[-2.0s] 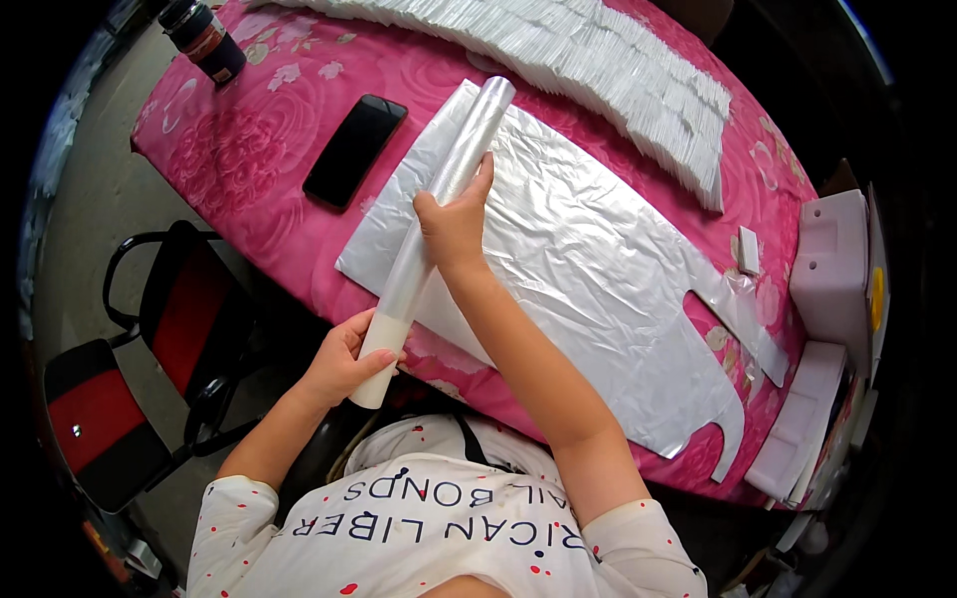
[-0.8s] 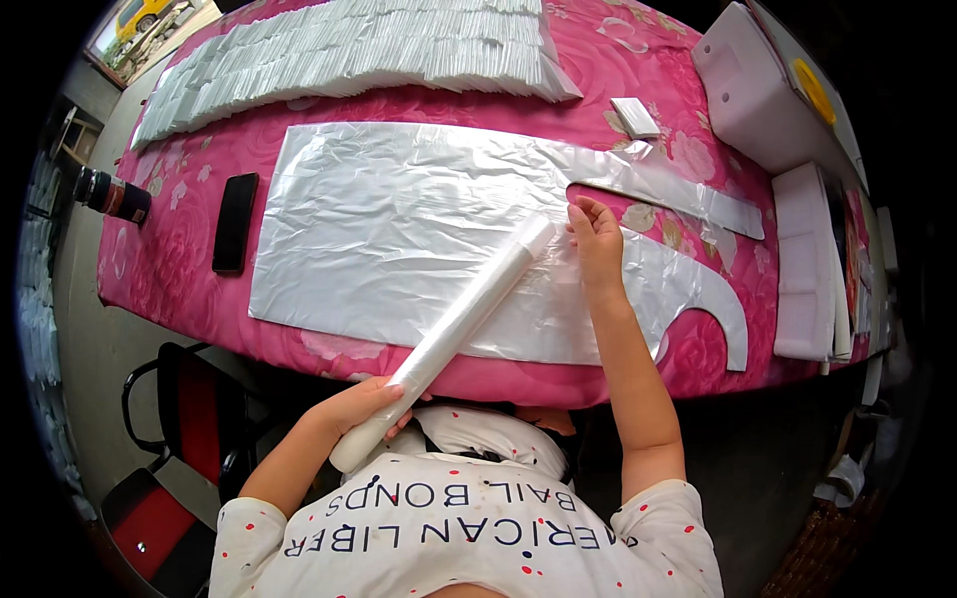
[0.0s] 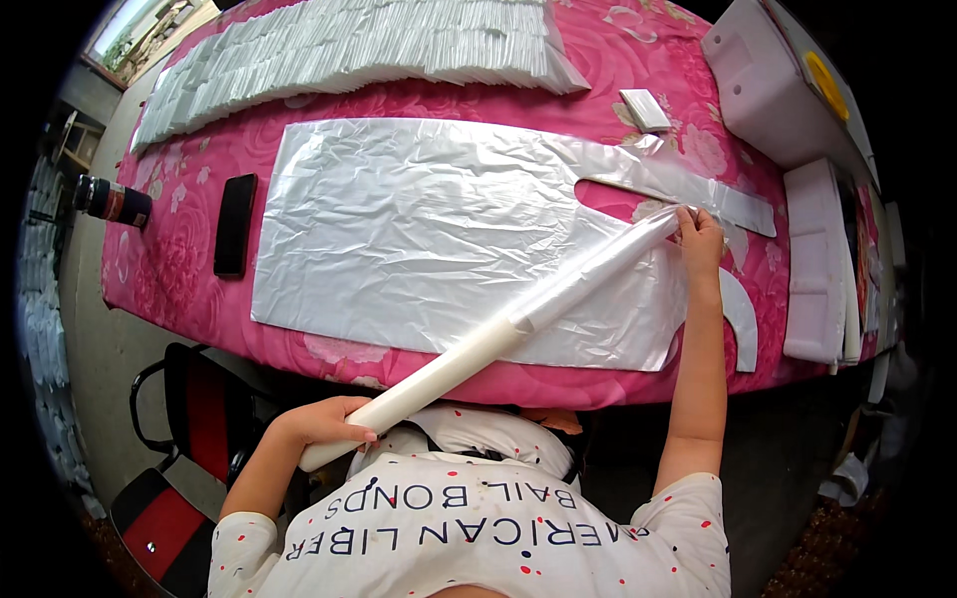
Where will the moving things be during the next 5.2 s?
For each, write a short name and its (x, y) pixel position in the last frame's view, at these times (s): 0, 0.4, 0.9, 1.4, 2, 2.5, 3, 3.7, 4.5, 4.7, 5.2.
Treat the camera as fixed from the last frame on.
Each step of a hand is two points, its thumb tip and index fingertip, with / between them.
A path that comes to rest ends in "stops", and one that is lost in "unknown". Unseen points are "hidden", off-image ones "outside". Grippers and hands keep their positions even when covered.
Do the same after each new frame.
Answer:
cream plastic rolling tube: (449, 371) (485, 385) (502, 290) (504, 297) (562, 311) (531, 193) stops
thin white plastic apron: (595, 269) (572, 285) (529, 271) (528, 270) (522, 276) (519, 283) (520, 291) (529, 280) (527, 253) (524, 253) (517, 302)
left hand: (379, 439)/(391, 422) (397, 402)/(415, 365) (494, 395)/(519, 343) (502, 414)/(530, 362) (496, 399)/(532, 360) (498, 393)/(532, 369) (482, 401)/(517, 384) (503, 312)/(503, 273) (519, 320)/(517, 266) (507, 301)/(516, 260) (479, 353)/(511, 320)
right hand: (679, 208)/(673, 212) (654, 209)/(651, 216) (568, 188)/(569, 192) (533, 317)/(525, 274) (600, 334)/(592, 296) (561, 215)/(546, 179) (549, 345)/(519, 320) (538, 298)/(537, 296) (537, 292)/(545, 258) (541, 286)/(529, 257) (539, 327)/(519, 314)

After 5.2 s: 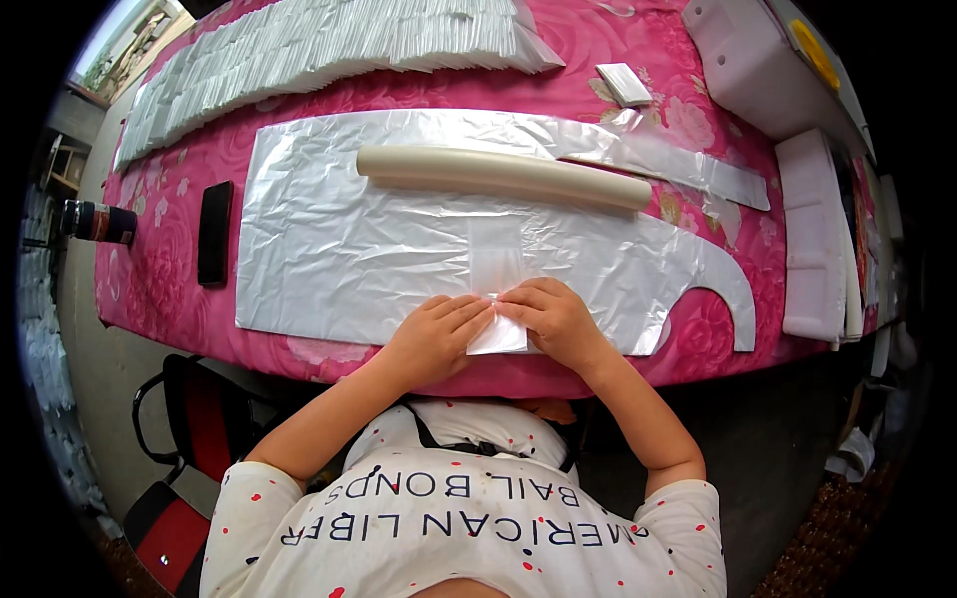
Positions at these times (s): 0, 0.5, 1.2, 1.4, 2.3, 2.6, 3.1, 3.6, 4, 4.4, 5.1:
cream plastic rolling tube: (505, 173) (505, 173) (505, 173) (505, 173) (505, 173) (505, 173) (505, 173) (506, 175) (490, 275) (520, 269) (524, 280)
thin white plastic apron: (496, 292) (493, 261) (506, 261) (500, 260) (378, 360) (379, 369) (624, 77) (632, 83) stops
left hand: (463, 346)/(493, 310) (481, 277)/(453, 225) (519, 307)/(497, 237) (520, 315)/(491, 235) (371, 382)/(381, 379) (389, 387)/(389, 378) (411, 361)/(414, 341) (426, 360)/(432, 339) (501, 339)/(482, 258) (528, 322)/(531, 244) (528, 335)/(537, 260)
right hand: (523, 316)/(501, 304) (515, 266)/(517, 277) (513, 257)/(519, 278) (506, 272)/(522, 278) (361, 353)/(360, 304) (385, 378)/(374, 355) (637, 87)/(637, 88) (555, 202)/(559, 168) (518, 332)/(517, 293) (666, 278)/(678, 249) (719, 292)/(726, 291)

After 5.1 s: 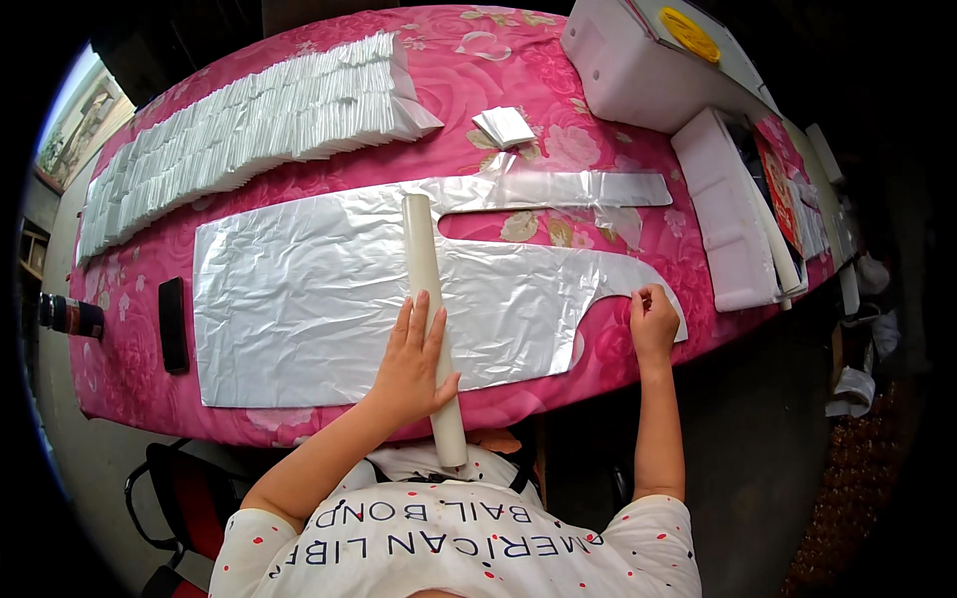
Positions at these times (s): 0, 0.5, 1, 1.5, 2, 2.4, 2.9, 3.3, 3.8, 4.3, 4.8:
thin white plastic apron: (411, 296) (411, 296) (420, 293) (445, 306) (408, 321) (409, 321) (406, 309) (396, 297) (384, 290) (391, 286) (393, 283)
left hand: (451, 377)/(441, 309) (453, 377)/(442, 309) (455, 375)/(445, 309) (442, 366)/(436, 331) (399, 365)/(399, 350) (424, 363)/(421, 362) (420, 353)/(417, 364) (271, 319)/(269, 327) (381, 334)/(384, 299) (418, 336)/(413, 295) (415, 337)/(411, 296)
right hand: (637, 296)/(644, 292) (658, 301)/(661, 295) (647, 302)/(657, 301) (443, 390)/(445, 360) (419, 413)/(423, 379) (474, 362)/(474, 355) (539, 379)/(550, 370) (445, 434)/(474, 431) (447, 435)/(473, 433) (432, 322)/(441, 322) (475, 177)/(472, 167)

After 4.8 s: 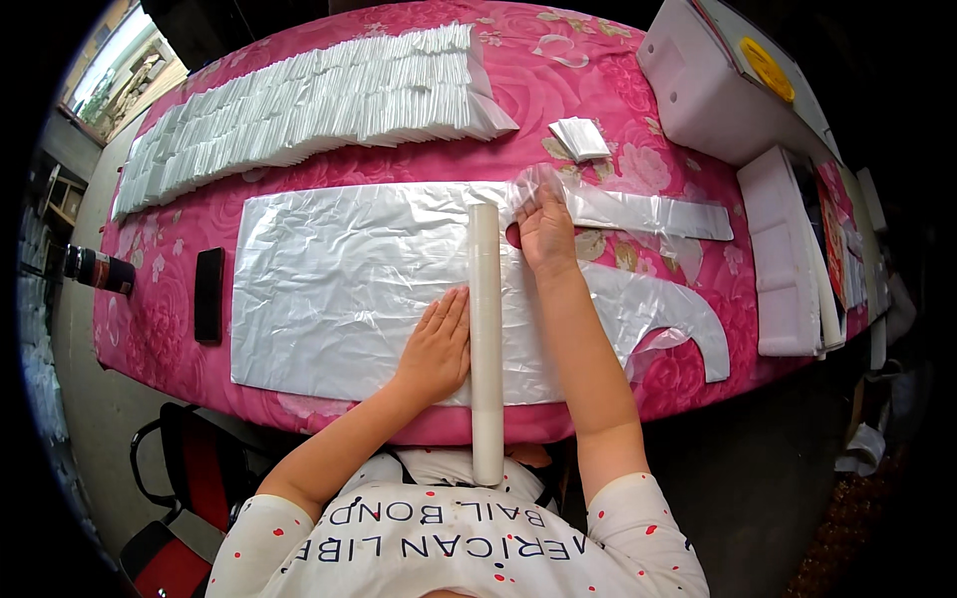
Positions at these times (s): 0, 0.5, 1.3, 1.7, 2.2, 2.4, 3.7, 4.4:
cream plastic rolling tube: (486, 344) (486, 344) (486, 344) (486, 344) (486, 344) (486, 344) (259, 336) (336, 310)
thin white plastic apron: (449, 284) (451, 284) (385, 285) (418, 289) (428, 292) (429, 296) (260, 305) (333, 267)
left hand: (465, 342)/(466, 300) (467, 342)/(469, 298) (479, 343)/(477, 306) (479, 340)/(477, 301) (471, 336)/(472, 296) (470, 340)/(471, 294) (294, 422)/(264, 389) (358, 443)/(377, 412)
right hand: (544, 186)/(542, 174) (751, 198)/(739, 177) (330, 335)/(300, 295) (516, 312)/(530, 265) (685, 270)/(696, 256) (542, 399)/(536, 355) (251, 328)/(253, 275) (308, 311)/(321, 270)

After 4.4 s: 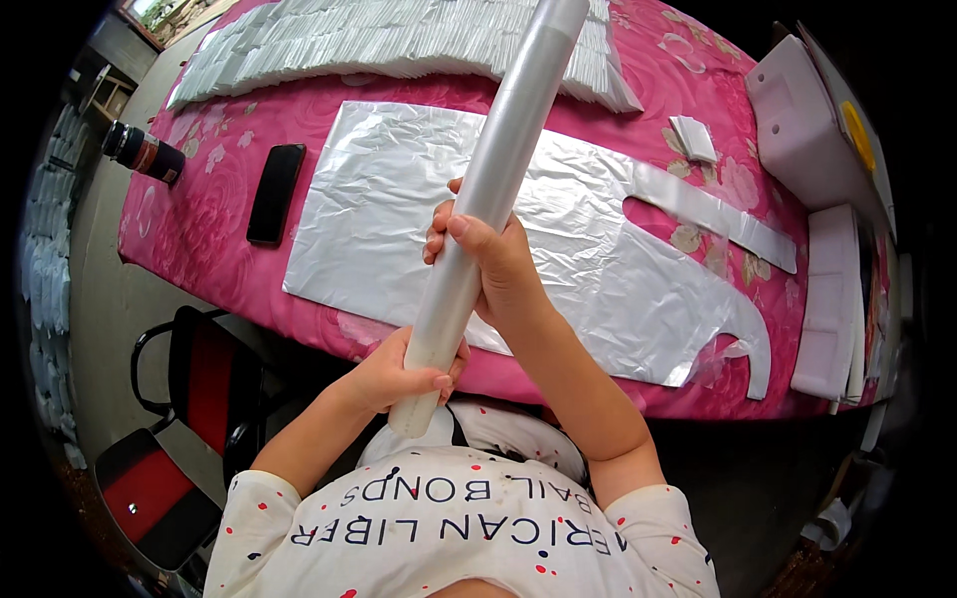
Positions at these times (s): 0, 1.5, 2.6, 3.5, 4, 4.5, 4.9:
cream plastic rolling tube: (473, 227) (481, 346) (553, 311) (637, 263) (577, 328) (591, 195) (591, 199)
thin white plastic apron: (489, 179) (517, 314) (569, 259) (551, 289) (563, 285) (557, 288) (562, 293)
left hand: (449, 382)/(467, 351) (437, 390)/(447, 401) (526, 367)/(547, 325) (524, 410)/(548, 353) (521, 399)/(555, 361) (516, 396)/(551, 374) (507, 395)/(546, 382)
right hand: (450, 219)/(448, 183) (590, 253)/(587, 260) (627, 206)/(627, 213) (640, 293)/(653, 257) (597, 348)/(589, 311) (602, 215)/(597, 180) (579, 346)/(551, 312)

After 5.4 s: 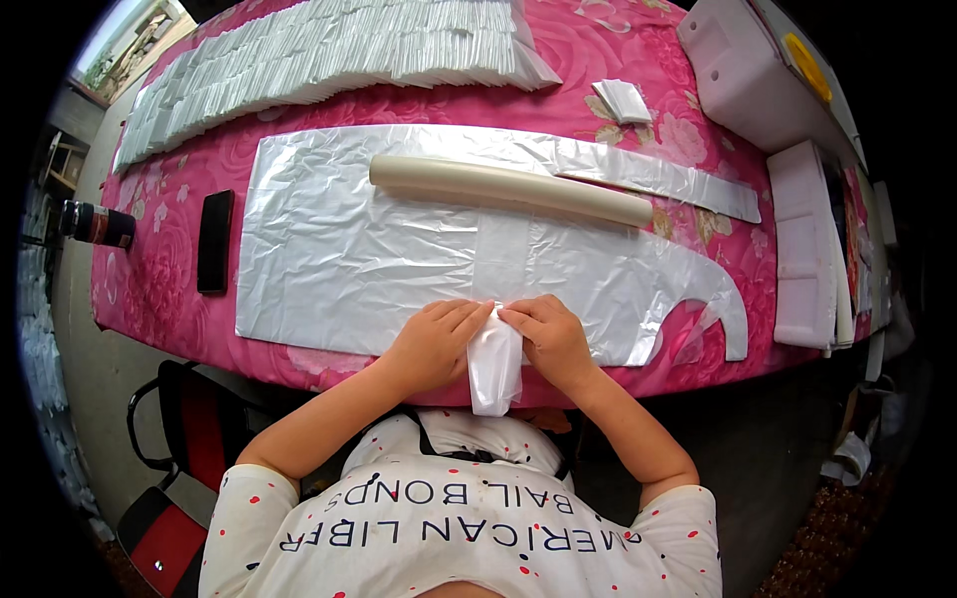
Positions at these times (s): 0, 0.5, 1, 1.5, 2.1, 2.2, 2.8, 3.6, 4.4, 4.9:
thin white plastic apron: (498, 311) (504, 251) (503, 256) (503, 253) (500, 302) (500, 289) (498, 271) (500, 272) (377, 400) (587, 150)
left hand: (471, 344)/(491, 302) (501, 330)/(500, 271) (501, 343)/(497, 285) (484, 299)/(498, 269) (472, 343)/(496, 313) (477, 330)/(493, 294) (484, 283)/(467, 224) (508, 322)/(489, 250) (388, 407)/(392, 410) (417, 378)/(418, 350)
right hand: (520, 327)/(503, 311) (511, 279)/(520, 297) (514, 303)/(519, 262) (534, 289)/(512, 253) (522, 329)/(508, 316) (519, 317)/(513, 307) (516, 273)/(522, 296) (537, 297)/(547, 287) (363, 402)/(347, 358) (599, 157)/(599, 156)

